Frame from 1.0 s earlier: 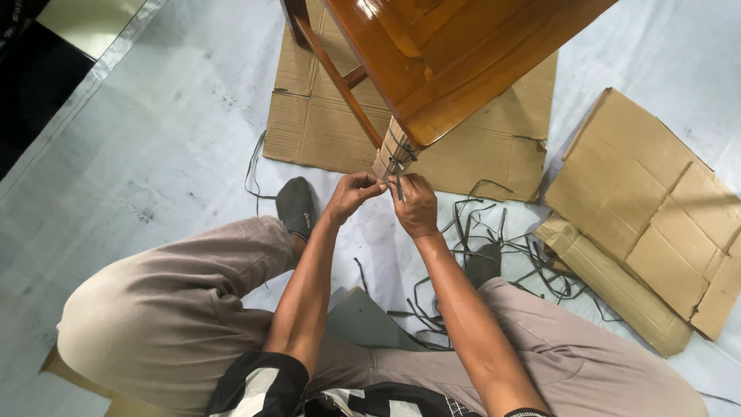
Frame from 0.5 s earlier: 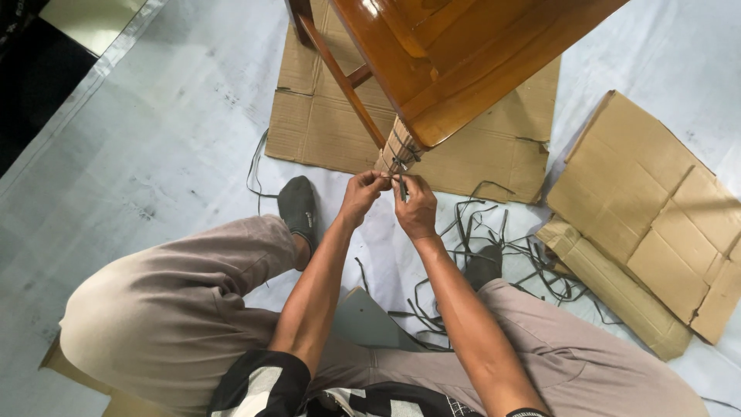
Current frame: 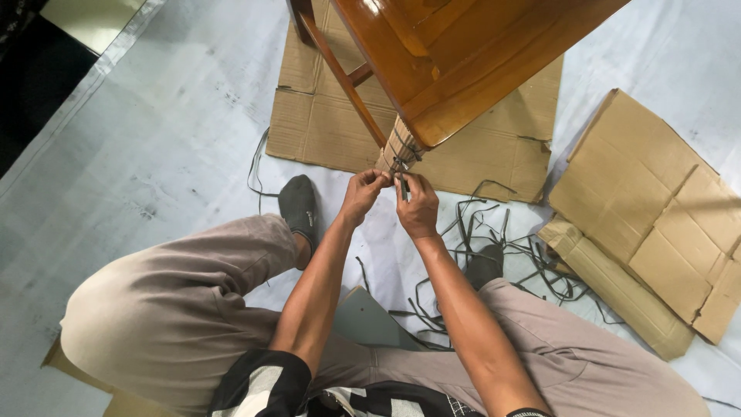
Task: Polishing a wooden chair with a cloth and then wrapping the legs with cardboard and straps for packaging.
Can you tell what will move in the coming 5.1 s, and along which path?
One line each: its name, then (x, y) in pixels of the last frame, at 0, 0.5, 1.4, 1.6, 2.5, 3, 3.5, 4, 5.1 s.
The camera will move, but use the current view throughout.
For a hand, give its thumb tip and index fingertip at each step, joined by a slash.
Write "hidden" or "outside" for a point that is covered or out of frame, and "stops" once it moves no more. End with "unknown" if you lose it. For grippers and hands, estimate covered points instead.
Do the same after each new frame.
black strap: (391, 176) (391, 176) (391, 177) (391, 177) (392, 178) (401, 181) (398, 162) stops
black strap: (474, 192) (474, 192) (474, 192) (474, 192) (474, 192) (474, 192) (474, 192) (466, 203) (430, 156)
left hand: (390, 177)/(392, 176) (391, 176)/(392, 178) (390, 182)/(390, 179) (393, 188)/(389, 176) (389, 180)/(385, 177) (391, 188)/(386, 183) (397, 214)/(394, 209) (407, 221)/(405, 217) (375, 172)/(373, 161)
right hand: (394, 178)/(397, 176) (394, 180)/(392, 176) (393, 183)/(391, 176) (394, 183)/(391, 177) (401, 176)/(412, 173) (425, 171)/(427, 172) (474, 198)/(477, 203) (453, 214)/(464, 215) (427, 152)/(427, 156)

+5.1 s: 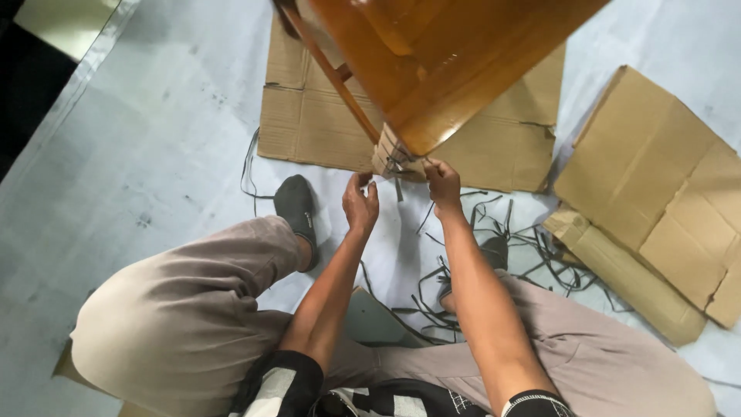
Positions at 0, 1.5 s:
black strap: (428, 166) (381, 183)
right hand: (425, 161)/(426, 165) (400, 187)/(399, 186)

